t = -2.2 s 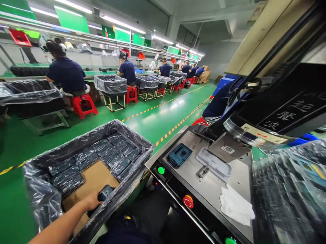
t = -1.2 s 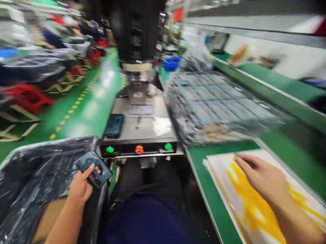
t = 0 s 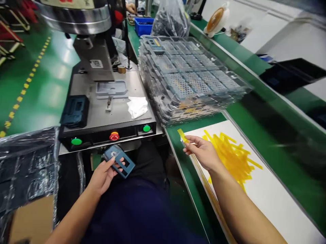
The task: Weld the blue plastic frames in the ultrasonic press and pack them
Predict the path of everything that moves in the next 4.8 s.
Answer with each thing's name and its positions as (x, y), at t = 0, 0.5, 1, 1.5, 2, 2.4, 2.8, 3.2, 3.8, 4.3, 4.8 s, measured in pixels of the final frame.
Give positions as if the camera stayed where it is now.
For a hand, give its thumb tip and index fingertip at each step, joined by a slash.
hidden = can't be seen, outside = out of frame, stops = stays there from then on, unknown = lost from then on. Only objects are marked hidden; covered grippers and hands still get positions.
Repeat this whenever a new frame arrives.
blue plastic frame: (119, 161) (120, 159) (120, 155) (132, 160) (125, 165) (125, 162) (124, 163) (125, 164) (123, 164) (123, 163) (124, 166)
yellow strip: (182, 137) (134, 146) (126, 153) (141, 142) (123, 163) (128, 156) stops
left hand: (115, 158)/(118, 154) (101, 153)/(119, 151) (103, 151)/(116, 148) (115, 157)/(122, 153) (114, 156)/(123, 158) (116, 171)/(117, 154) (116, 169)/(117, 154) (121, 162)/(120, 155) (120, 158)/(117, 156) (121, 161)/(118, 155) (123, 160)/(119, 157)
right hand: (184, 142)/(185, 138) (136, 150)/(139, 147) (130, 155)/(133, 153) (143, 146)/(144, 144) (134, 162)/(130, 159) (134, 153)/(135, 152) (135, 153)/(136, 152) (134, 154)/(135, 153) (133, 156)/(133, 152) (134, 153)/(137, 158) (134, 154)/(136, 158)

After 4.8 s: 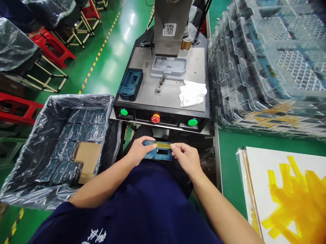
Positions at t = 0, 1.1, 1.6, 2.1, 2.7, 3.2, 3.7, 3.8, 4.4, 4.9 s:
blue plastic frame: (158, 151) (162, 152) (159, 155) (158, 152) (155, 113) (172, 66) (169, 64) (168, 65) (166, 61) (170, 61)
yellow strip: (163, 145) (166, 146) (163, 147) (158, 143) (152, 116) (170, 70) (167, 68) (167, 69) (163, 65) (164, 64)
left hand: (159, 145)/(154, 140) (160, 146)/(156, 141) (159, 151)/(156, 147) (161, 146)/(163, 141) (142, 127)/(143, 126) (126, 131)/(128, 131) (124, 132)/(127, 133) (125, 133)/(128, 133) (130, 127)/(131, 123) (142, 130)/(137, 118)
right hand: (171, 144)/(171, 149) (175, 148)/(175, 143) (170, 146)/(169, 140) (165, 144)/(168, 132) (163, 125)/(162, 102) (178, 73)/(176, 63) (172, 69)/(173, 62) (170, 72)/(170, 64) (161, 79)/(163, 75) (182, 123)/(184, 128)

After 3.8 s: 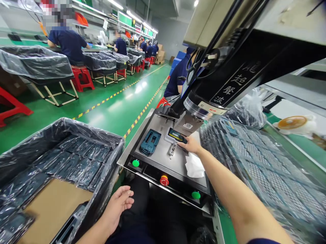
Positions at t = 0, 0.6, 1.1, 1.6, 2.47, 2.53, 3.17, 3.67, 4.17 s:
blue plastic frame: (178, 137) (181, 138) (183, 139) (183, 139) (183, 139) (183, 139) (181, 136) (181, 138) (167, 207)
yellow strip: (175, 138) (176, 138) (178, 138) hidden hidden hidden hidden (177, 140) (166, 200)
left hand: (132, 188)/(130, 188) (139, 183)/(137, 176) (146, 189)/(143, 171) (134, 177)/(132, 167) (110, 179)/(105, 171) (110, 179)/(106, 171) (110, 179)/(106, 171) (110, 179)/(106, 170) (148, 197)/(145, 179)
right hand: (179, 142)/(179, 136) (175, 148)/(176, 144) (187, 194)/(186, 199) (189, 198)/(186, 200) (188, 155)/(189, 152) (186, 150)/(188, 146) (183, 140)/(183, 138) (185, 145)/(183, 145) (180, 207)/(173, 206)

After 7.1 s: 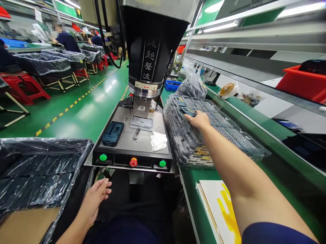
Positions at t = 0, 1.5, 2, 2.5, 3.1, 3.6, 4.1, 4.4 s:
blue plastic frame: (113, 133) (115, 130) (116, 129) (120, 173) (137, 188) (143, 191) stops
yellow strip: hidden hidden hidden (167, 170) (152, 175) (145, 181) (140, 184) (140, 183)
left hand: (111, 181)/(109, 179) (119, 138)/(111, 129) (118, 136)/(109, 126) (124, 169)/(119, 165) (137, 183)/(136, 179) (138, 180)/(142, 180) (138, 181)/(141, 183) (139, 182)/(142, 183)

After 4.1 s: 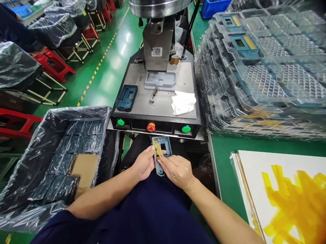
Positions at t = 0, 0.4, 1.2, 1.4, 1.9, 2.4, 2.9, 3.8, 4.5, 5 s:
blue plastic frame: (162, 155) (163, 156) (155, 148) (151, 130) (163, 81) (160, 78) stops
yellow strip: (158, 149) (158, 148) (150, 146) (149, 132) (162, 85) (159, 82) (156, 81) (156, 80) hidden hidden
left hand: (157, 146)/(160, 148) (158, 147)/(161, 148) (150, 144)/(154, 141) (139, 141)/(141, 136) (116, 143)/(110, 137) (117, 145)/(114, 139) (117, 145)/(114, 139) (137, 137)/(130, 124) (119, 132)/(111, 126) (113, 140)/(110, 140)
right hand: (162, 160)/(159, 158) (159, 160)/(158, 157) (158, 162)/(160, 144) (160, 142)/(158, 124) (169, 90)/(171, 78) (169, 82)/(169, 79) (162, 80)/(162, 78) (180, 130)/(179, 130) (178, 132)/(177, 132) (179, 126)/(179, 125)

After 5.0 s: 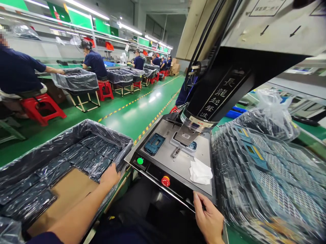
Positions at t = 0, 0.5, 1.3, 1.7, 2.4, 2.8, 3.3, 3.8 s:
blue plastic frame: (186, 143) (186, 143) (184, 141) (183, 140) (183, 140) (183, 140) (182, 147) (161, 211)
yellow strip: hidden hidden hidden (181, 142) (180, 141) (180, 140) (179, 148) hidden
left hand: (119, 171)/(116, 169) (119, 171)/(116, 169) (119, 172)/(117, 168) (119, 171)/(117, 168) (119, 172)/(117, 168) (119, 172)/(117, 168) (119, 171)/(116, 166) (157, 211)/(159, 196)
right hand: (195, 196)/(193, 193) (190, 153)/(193, 149) unknown

